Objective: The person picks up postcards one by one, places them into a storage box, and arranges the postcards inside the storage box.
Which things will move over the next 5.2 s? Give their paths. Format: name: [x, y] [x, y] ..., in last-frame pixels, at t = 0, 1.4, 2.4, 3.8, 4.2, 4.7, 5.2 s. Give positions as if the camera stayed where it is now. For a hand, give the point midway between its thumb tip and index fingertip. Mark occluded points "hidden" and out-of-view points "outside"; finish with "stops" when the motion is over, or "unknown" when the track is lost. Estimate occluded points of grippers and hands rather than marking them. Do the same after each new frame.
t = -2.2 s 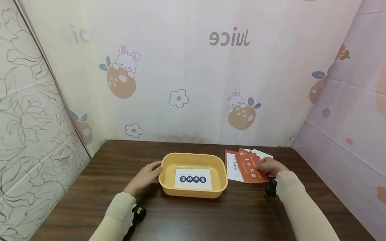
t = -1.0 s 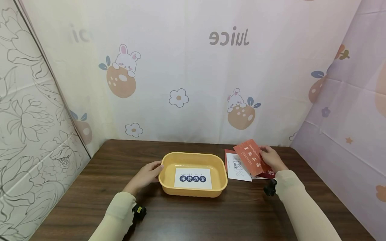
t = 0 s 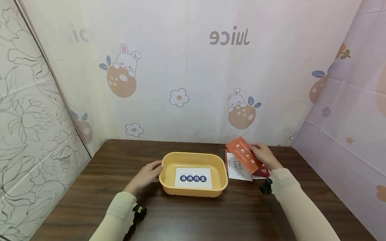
orange-red postcard with white Chinese lettering: [244, 155] [220, 150] [204, 154] [194, 168] [194, 171] [193, 178] [192, 179]
right hand: [257, 146] [230, 139] [215, 144] [203, 156] [202, 159] [201, 163] [200, 170]

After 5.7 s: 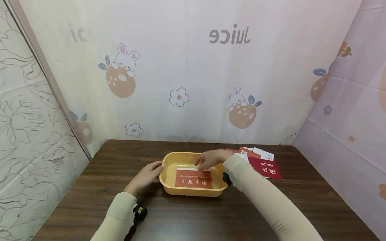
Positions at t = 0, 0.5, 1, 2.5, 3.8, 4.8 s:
white Good Luck postcard: [242, 157] [242, 157] [242, 157] [243, 169] hidden [246, 158]
right hand: [202, 169] [217, 157] [236, 156] [249, 166] unknown

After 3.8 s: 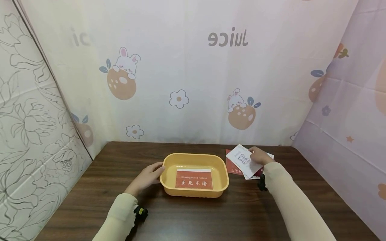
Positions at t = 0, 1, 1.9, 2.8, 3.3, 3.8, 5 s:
white Good Luck postcard: hidden [243, 155] [236, 153] [218, 155] [211, 158] [203, 161] [195, 173]

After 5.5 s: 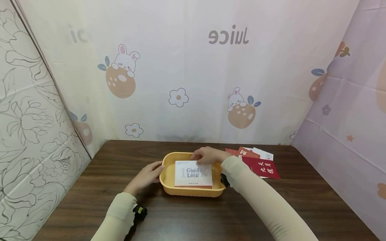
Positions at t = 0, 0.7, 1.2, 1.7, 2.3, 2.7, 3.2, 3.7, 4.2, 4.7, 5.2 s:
right hand: [199, 165] [200, 166] [206, 161] [221, 157] [253, 161] [263, 165] [266, 168] [265, 168] [267, 166] [269, 161] [270, 157]

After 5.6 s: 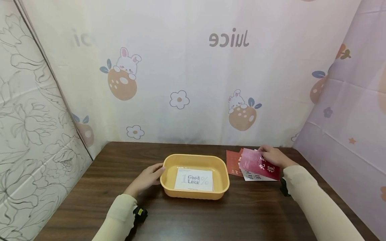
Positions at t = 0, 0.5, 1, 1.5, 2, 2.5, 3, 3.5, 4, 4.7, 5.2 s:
crimson postcard with white calligraphy: [260, 165] [252, 159] [240, 157] [227, 158] [213, 160] [203, 163] [199, 166] [197, 173] [196, 176] [196, 180] [195, 181]
right hand: [267, 154] [259, 149] [246, 147] [234, 148] [220, 149] [209, 153] [205, 156] [203, 162] [200, 168] [202, 170] [212, 159]

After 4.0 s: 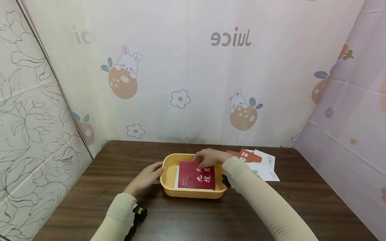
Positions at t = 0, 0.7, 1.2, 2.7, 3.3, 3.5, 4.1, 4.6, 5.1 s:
white postcard with dark Chinese lettering: [262, 172] [262, 172] hidden [258, 171] [260, 172] [262, 173] [262, 170] [260, 170] [256, 166]
right hand: [201, 168] [202, 169] [212, 159] [265, 170] [266, 171] [267, 170] [267, 164] [270, 160] [266, 157]

